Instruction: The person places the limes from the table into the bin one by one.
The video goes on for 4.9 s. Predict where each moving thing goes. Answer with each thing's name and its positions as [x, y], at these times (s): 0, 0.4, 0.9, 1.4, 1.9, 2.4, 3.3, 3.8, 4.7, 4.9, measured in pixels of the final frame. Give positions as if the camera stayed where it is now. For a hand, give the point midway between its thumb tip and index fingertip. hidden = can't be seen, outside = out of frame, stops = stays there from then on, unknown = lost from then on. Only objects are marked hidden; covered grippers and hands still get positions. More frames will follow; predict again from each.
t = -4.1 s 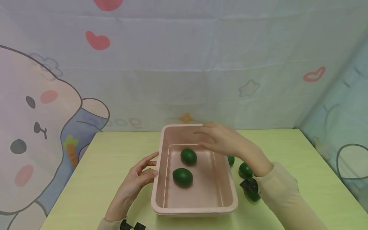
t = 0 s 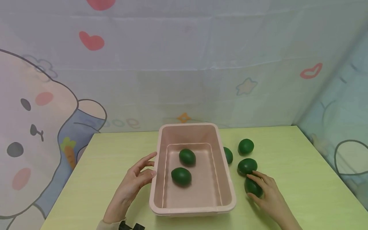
green lime: [254, 187] [254, 186] [255, 186] [257, 187] [257, 187] [259, 186] [261, 183] [259, 176] [251, 164] [249, 163]
green lime: [247, 167] [247, 167] [247, 167] [247, 167] [247, 167] [247, 167] [250, 172] [249, 181] [254, 183] [254, 182]
right hand: [242, 180] [243, 180] [244, 180] [246, 181] [247, 180] [248, 179] [250, 176] [248, 171] [241, 162] [239, 160]

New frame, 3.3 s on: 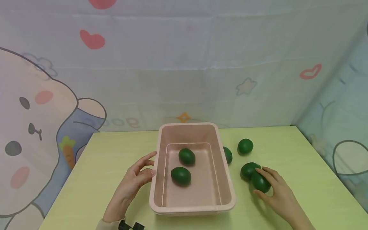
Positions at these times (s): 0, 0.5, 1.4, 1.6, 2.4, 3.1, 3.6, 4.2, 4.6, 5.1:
green lime: [261, 182] [259, 175] [251, 164] [250, 162] [244, 156] [237, 155] [231, 154] [223, 158] [215, 163] [207, 169]
green lime: [250, 171] [249, 180] [254, 182] [254, 181] [260, 193] stops
right hand: [249, 176] [248, 171] [240, 162] [239, 160] [234, 154] [227, 155] [222, 155] [215, 160] [207, 165] [201, 172]

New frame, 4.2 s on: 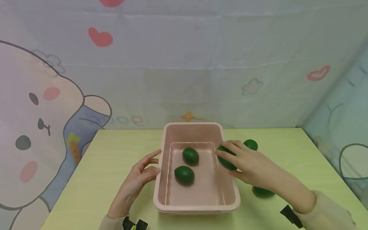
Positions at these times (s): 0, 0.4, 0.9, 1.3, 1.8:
green lime: [227, 158] [219, 163] [212, 169] [206, 171] [204, 178]
right hand: [219, 160] [211, 164] [205, 172] [202, 174] [199, 180]

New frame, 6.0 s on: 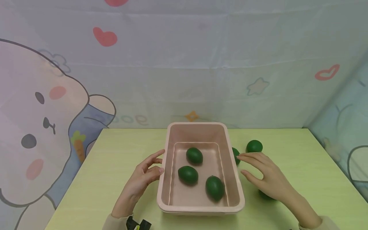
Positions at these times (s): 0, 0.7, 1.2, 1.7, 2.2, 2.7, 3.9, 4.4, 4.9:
green lime: [266, 195] [266, 195] [266, 195] [269, 192] [269, 193] [270, 193] [272, 190] [271, 185] [268, 177]
right hand: [235, 162] [246, 170] [252, 176] [253, 184] [255, 186] [256, 187] [258, 184] [258, 179] [255, 172]

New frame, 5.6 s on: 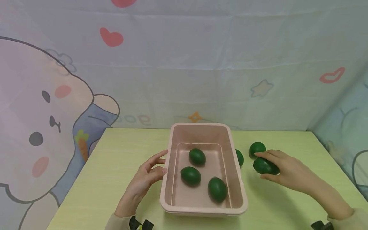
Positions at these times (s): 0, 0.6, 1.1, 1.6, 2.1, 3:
green lime: [266, 167] [261, 157] [254, 151] [241, 142] [224, 138] [201, 135]
right hand: [251, 163] [246, 155] [240, 149] [229, 141] [213, 137] [194, 135]

